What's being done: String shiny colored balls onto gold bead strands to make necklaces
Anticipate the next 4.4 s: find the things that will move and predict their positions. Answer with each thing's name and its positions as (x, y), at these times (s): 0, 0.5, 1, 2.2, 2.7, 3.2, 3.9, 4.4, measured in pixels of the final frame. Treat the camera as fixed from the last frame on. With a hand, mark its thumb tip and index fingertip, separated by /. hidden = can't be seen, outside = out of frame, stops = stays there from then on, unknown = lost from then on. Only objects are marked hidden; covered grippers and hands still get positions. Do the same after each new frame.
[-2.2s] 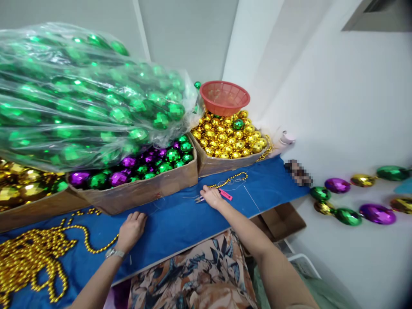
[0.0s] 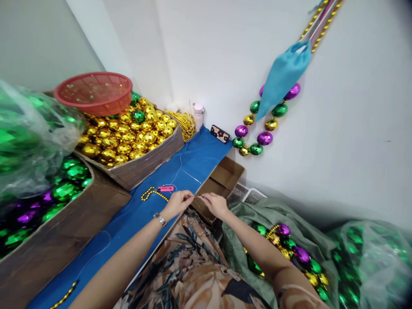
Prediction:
pink thread snips: (203, 198) (176, 198) (167, 211) stops
short gold bead strand: (153, 192) hidden hidden (104, 210) stops
long metal needle: (192, 177) (192, 177) (189, 175) (153, 246) (155, 246) (156, 246) (156, 253) (104, 240)
right hand: (203, 198)/(202, 196) (176, 200)/(175, 194) (180, 190)/(180, 185) (125, 247)/(110, 252) (126, 247)/(113, 251) (128, 248)/(114, 252) (129, 249)/(113, 255) (118, 241)/(116, 245)

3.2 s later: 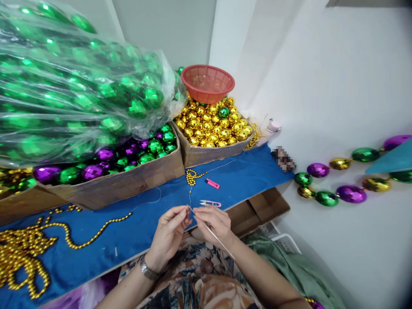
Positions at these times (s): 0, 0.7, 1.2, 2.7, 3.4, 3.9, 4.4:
long metal needle: (212, 233) (209, 238) (174, 199) (180, 199) (169, 210) (171, 207) (177, 208)
left hand: (188, 212)/(186, 208) (187, 212)/(187, 208) (185, 210)/(185, 207) (182, 213)/(183, 208) (169, 214)/(173, 214) (170, 213)/(174, 209) (177, 215)/(178, 212)
right hand: (198, 219)/(194, 217) (197, 221)/(192, 219) (190, 208)/(186, 210) (185, 200)/(180, 202) (183, 244)/(176, 250) (183, 271)/(174, 269) (184, 208)/(178, 207)

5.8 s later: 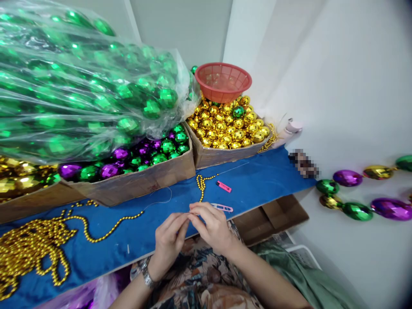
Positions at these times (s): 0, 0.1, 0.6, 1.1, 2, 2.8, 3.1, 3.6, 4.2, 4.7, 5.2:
short gold bead strand: (202, 184) (201, 184) (202, 181) (222, 169) stops
long metal needle: (188, 215) (188, 214) (207, 142) (153, 38) (186, 210) (178, 192) (173, 188) (178, 193) (181, 196) (186, 201) (187, 202)
shiny purple ball: hidden hidden hidden hidden (114, 155) (135, 151) (147, 166) (157, 178) (167, 184) (171, 192) (171, 193)
left hand: (186, 222)/(192, 217) (186, 222)/(192, 216) (207, 141)/(204, 148) (166, 53)/(162, 61) (183, 212)/(185, 213) (131, 150)/(132, 140) (144, 168)/(142, 155) (163, 187)/(156, 169) (166, 182)/(166, 172) (175, 198)/(168, 179) (174, 199)/(168, 182)
right hand: (192, 215)/(188, 216) (192, 213)/(188, 215) (237, 154)/(236, 157) (236, 156)/(235, 159) (198, 207)/(194, 210) (193, 202)/(188, 205) (192, 201)/(185, 203) (190, 201)/(185, 203) (190, 205)/(189, 205) (197, 205)/(191, 207) (199, 206)/(192, 207)

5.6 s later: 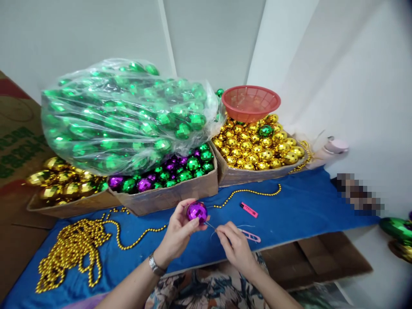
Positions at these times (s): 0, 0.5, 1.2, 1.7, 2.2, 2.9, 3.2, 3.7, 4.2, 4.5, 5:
long metal needle: (210, 225) (204, 219) (198, 216) (188, 219) (172, 231) (175, 228) (177, 229) (189, 223) (186, 230) (192, 216) (185, 223)
shiny purple ball: (197, 213) (206, 223) (206, 225) (195, 229) (181, 236) (185, 234) (186, 234) (197, 233) (201, 242) (201, 242) hidden
shiny green ball: hidden hidden hidden hidden hidden hidden hidden hidden hidden (136, 189) (161, 210)
small gold bead: hidden hidden hidden (124, 210) (146, 223) (161, 222) (169, 227) hidden hidden hidden hidden
left hand: (198, 217)/(194, 202) (207, 232)/(205, 208) (148, 187)/(150, 176) (129, 214)/(129, 213) (143, 223)/(146, 221) (160, 223)/(163, 220) (168, 225)/(169, 223) (185, 231)/(189, 229) unknown
right hand: (221, 232)/(215, 234) (220, 232)/(214, 235) (219, 235)/(214, 238) (209, 238)/(205, 241) (195, 242)/(191, 245) (202, 241)/(198, 243) (203, 239)/(198, 241) (199, 235)/(194, 226) (198, 235)/(195, 234) (204, 232)/(196, 224) (204, 235)/(197, 232)

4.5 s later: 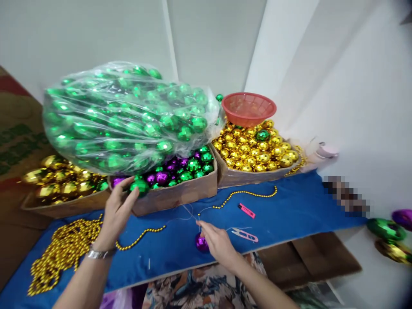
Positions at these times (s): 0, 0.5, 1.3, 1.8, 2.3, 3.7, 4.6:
long metal needle: (192, 215) (185, 222) (191, 229) (182, 221) (177, 224) (183, 231) (209, 209)
shiny purple ball: (202, 242) hidden hidden (203, 238) (205, 232) (225, 216) (225, 216)
shiny green ball: (138, 187) (163, 208) (178, 222) (197, 228) (191, 230) (189, 238) hidden
small gold bead: hidden hidden hidden hidden (120, 213) (182, 229) hidden
left hand: (139, 188)/(136, 177) (157, 206)/(160, 196) (179, 227)/(173, 209) (158, 223)/(159, 214) (126, 214)/(126, 214) (184, 230)/(183, 229) (238, 163)/(235, 159)
right hand: (204, 231)/(195, 223) (203, 233)/(197, 231) (202, 235)/(194, 234) (204, 236)/(198, 238) (201, 237)/(195, 240) (202, 244)/(199, 246) (217, 220)/(210, 223)

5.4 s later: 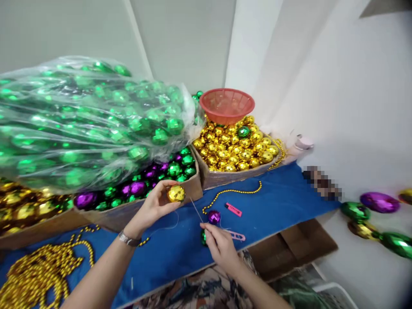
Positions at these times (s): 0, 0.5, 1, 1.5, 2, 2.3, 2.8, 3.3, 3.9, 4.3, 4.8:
long metal needle: (197, 210) (183, 223) (185, 231) (186, 236) (180, 243) (169, 244) (165, 235) (164, 238) (157, 245) (160, 243) (159, 248)
shiny green ball: (204, 237) (204, 237) (204, 237) (204, 237) (204, 237) (204, 237) (204, 237) (204, 237) (200, 241) (197, 244) (194, 247)
shiny gold ball: (176, 194) (160, 217) (164, 226) (167, 231) (160, 239) (168, 246) (175, 241) (174, 243) (169, 247) (170, 246) (170, 252)
small gold bead: hidden hidden hidden hidden hidden hidden hidden (100, 227) (131, 242) (144, 239) (153, 245)
left hand: (180, 205)/(179, 183) (162, 228)/(162, 203) (166, 234)/(168, 211) (175, 242)/(169, 218) (167, 249)/(162, 226) (171, 260)/(167, 232) (105, 233)/(107, 229) (107, 232)/(109, 229) (124, 243)/(128, 240) (142, 241)/(144, 236) (154, 246)/(152, 243)
right hand: (206, 233)/(198, 227) (201, 239)/(193, 234) (201, 237)/(194, 233) (198, 242)/(190, 240) (192, 249)/(184, 250) (185, 250)/(178, 253) (188, 247)/(183, 252) (188, 249)/(181, 251) (184, 252)/(179, 254) (186, 251)/(182, 252) (184, 258)/(180, 262)

